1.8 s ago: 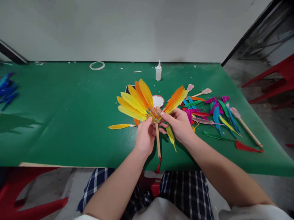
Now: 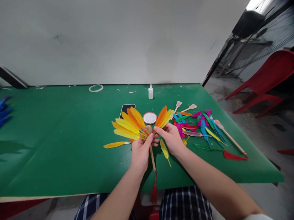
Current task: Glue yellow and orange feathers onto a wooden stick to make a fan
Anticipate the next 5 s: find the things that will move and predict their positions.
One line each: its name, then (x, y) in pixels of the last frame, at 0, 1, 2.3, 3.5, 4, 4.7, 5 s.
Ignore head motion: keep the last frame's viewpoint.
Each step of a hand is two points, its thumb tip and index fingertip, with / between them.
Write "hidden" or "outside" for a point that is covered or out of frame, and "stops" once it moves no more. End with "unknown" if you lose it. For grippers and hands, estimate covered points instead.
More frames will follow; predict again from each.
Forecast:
yellow feather: (164, 150) (164, 150) (169, 120) (167, 122) (160, 119) (164, 120) (164, 120)
left hand: (154, 133)/(154, 131) (154, 134)/(154, 129) (150, 133)/(150, 133) (154, 134)/(156, 138) (150, 132)/(152, 132) (155, 134)/(156, 137) (155, 134)/(156, 136)
right hand: (155, 128)/(156, 128) (154, 130)/(154, 129) (167, 123)/(169, 122) (164, 123)/(168, 124) (159, 126)/(162, 122) (155, 129)/(155, 131) (155, 129)/(155, 131)

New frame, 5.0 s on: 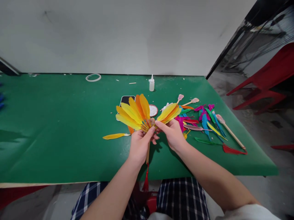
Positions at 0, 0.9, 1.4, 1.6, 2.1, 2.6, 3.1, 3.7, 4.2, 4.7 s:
yellow and orange feather fan with wooden handle: (150, 123) (150, 124) (149, 124) (149, 124) (149, 124) (150, 123) (150, 124) (150, 124) (153, 127) (146, 140)
yellow feather: (166, 112) (167, 113) (166, 113) (165, 113) (165, 113) (166, 112) (166, 113) (167, 113) (186, 105) (195, 101)
left hand: (156, 127)/(157, 128) (156, 127)/(157, 126) (155, 127)/(156, 126) (155, 127)/(156, 127) (154, 127)/(155, 126) (156, 128)/(157, 125) (157, 129)/(157, 125) (158, 128)/(157, 125) (158, 133)/(160, 133) (149, 147)/(141, 162)
right hand: (156, 122)/(156, 124) (156, 122)/(156, 122) (155, 123)/(156, 126) (155, 123)/(156, 126) (155, 124)/(155, 126) (156, 123)/(157, 122) (157, 121)/(157, 123) (157, 121)/(157, 122) (174, 110)/(176, 108) (181, 105)/(183, 105)

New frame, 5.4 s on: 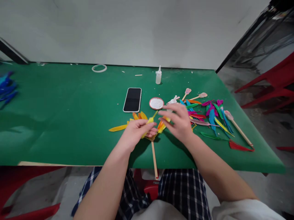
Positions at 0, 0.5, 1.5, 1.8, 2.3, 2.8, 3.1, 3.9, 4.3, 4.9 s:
yellow feather: (151, 120) (113, 108) (151, 116) (151, 115) (151, 115) (152, 116) (156, 120) (159, 122) stops
white glue bottle with yellow label: (173, 102) (171, 104) (183, 106) (181, 108) (175, 113) (176, 118) (180, 110) stops
left hand: (154, 122)/(155, 124) (115, 108)/(120, 105) (152, 118)/(154, 118) (152, 119)/(154, 118) (152, 119)/(155, 118) (152, 119)/(156, 118) (156, 122)/(160, 122) (160, 125)/(163, 124) stops
right hand: (165, 117)/(163, 112) (168, 108)/(171, 103) (174, 107)/(176, 102) (172, 109)/(174, 104) (167, 115)/(173, 116) (169, 112)/(175, 119) (181, 105)/(174, 107) (184, 102)/(180, 107) stops

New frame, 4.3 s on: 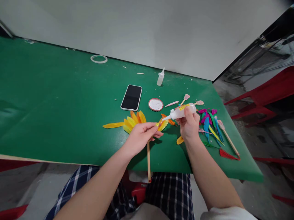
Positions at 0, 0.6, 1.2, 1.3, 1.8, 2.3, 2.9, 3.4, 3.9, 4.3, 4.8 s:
white glue bottle with yellow label: (181, 112) (181, 112) (189, 114) (187, 113) (178, 115) (179, 117) (179, 112) (179, 112) (179, 112) (180, 112) (183, 112)
right hand: (186, 107)/(181, 111) (185, 106)/(181, 111) (193, 106)/(190, 103) (192, 106)/(189, 100) (176, 110)/(172, 104) (179, 105)/(174, 114) (189, 102)/(180, 109) (187, 102)/(179, 109) (187, 102)/(179, 109) (189, 102)/(178, 110) (193, 102)/(182, 109)

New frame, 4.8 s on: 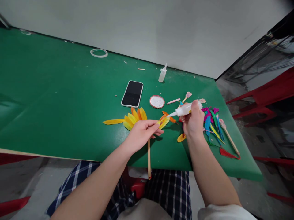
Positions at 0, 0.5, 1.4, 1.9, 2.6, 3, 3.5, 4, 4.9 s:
yellow and orange feather fan with wooden handle: (148, 130) (148, 130) (148, 130) (148, 130) (148, 130) (148, 130) (148, 130) (148, 130) (154, 118)
yellow feather: (159, 122) (159, 122) (158, 122) (158, 121) (145, 114) (146, 112) (163, 121) (184, 108) (213, 104)
white glue bottle with yellow label: (186, 109) (189, 113) (184, 115) (195, 105) (175, 105) stops
left hand: (161, 124)/(163, 125) (160, 124)/(163, 124) (161, 124)/(162, 125) (159, 123)/(161, 123) (151, 121)/(156, 118) (151, 120)/(158, 119) (164, 128)/(161, 128) (158, 140)/(143, 146) (157, 129)/(156, 133)
right hand: (197, 100)/(184, 107) (193, 108)/(184, 109) (183, 112)/(180, 111) (194, 101)/(193, 102) (169, 109)/(174, 103) (190, 105)/(194, 96) (166, 124)/(166, 124) (184, 108)/(184, 105) (208, 102)/(210, 102)

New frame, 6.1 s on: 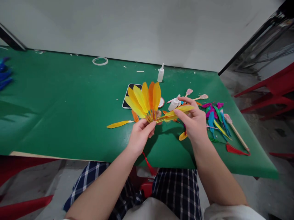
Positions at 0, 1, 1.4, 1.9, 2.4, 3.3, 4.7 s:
yellow feather: (179, 110) (177, 112) (171, 106) (174, 108) stops
left hand: (156, 122)/(156, 125) (157, 122)/(153, 133) (156, 119)/(153, 127) (159, 121)/(157, 128) (157, 121)/(157, 127) (158, 122)/(159, 122) (160, 121)/(162, 119)
right hand: (175, 111)/(176, 110) (173, 113)/(173, 111) (168, 114)/(168, 105) (164, 115)/(163, 116) (160, 119)/(159, 117) (159, 121)/(159, 120) (161, 118)/(161, 118)

